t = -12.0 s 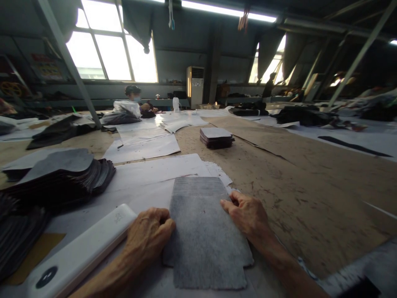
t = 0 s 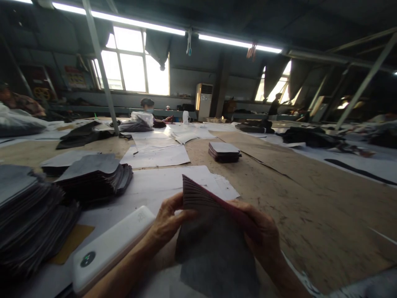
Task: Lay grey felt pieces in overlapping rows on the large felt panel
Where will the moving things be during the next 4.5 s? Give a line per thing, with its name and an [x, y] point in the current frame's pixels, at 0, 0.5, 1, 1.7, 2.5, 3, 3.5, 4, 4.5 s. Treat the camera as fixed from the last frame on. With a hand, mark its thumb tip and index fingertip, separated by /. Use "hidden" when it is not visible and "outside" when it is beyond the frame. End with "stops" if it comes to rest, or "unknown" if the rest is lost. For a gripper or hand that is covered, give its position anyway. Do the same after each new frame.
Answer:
stack of grey felt pieces: [216, 244] [216, 237] [214, 246] [215, 241] [215, 232] [213, 231] [214, 236] [215, 243] [210, 242]
left hand: [197, 212]/[201, 201] [199, 211]/[202, 201] [200, 213]/[202, 202] [200, 213]/[200, 209] [206, 220]/[206, 215] [203, 214]/[203, 207] [203, 214]/[201, 207] [202, 209]/[202, 203] [196, 203]/[198, 198]

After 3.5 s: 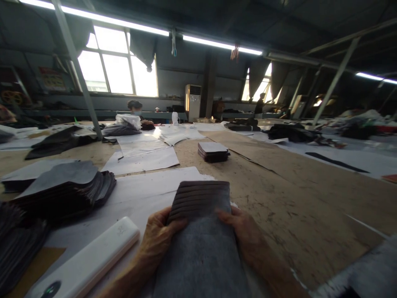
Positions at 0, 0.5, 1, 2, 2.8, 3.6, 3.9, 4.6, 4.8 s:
stack of grey felt pieces: [201, 242] [201, 250] [197, 249] [198, 255] [202, 252] [201, 249] [200, 251] [200, 257] [199, 261]
left hand: [189, 219]/[188, 211] [187, 214]/[188, 207] [181, 208]/[184, 202] [192, 232]/[184, 208] stops

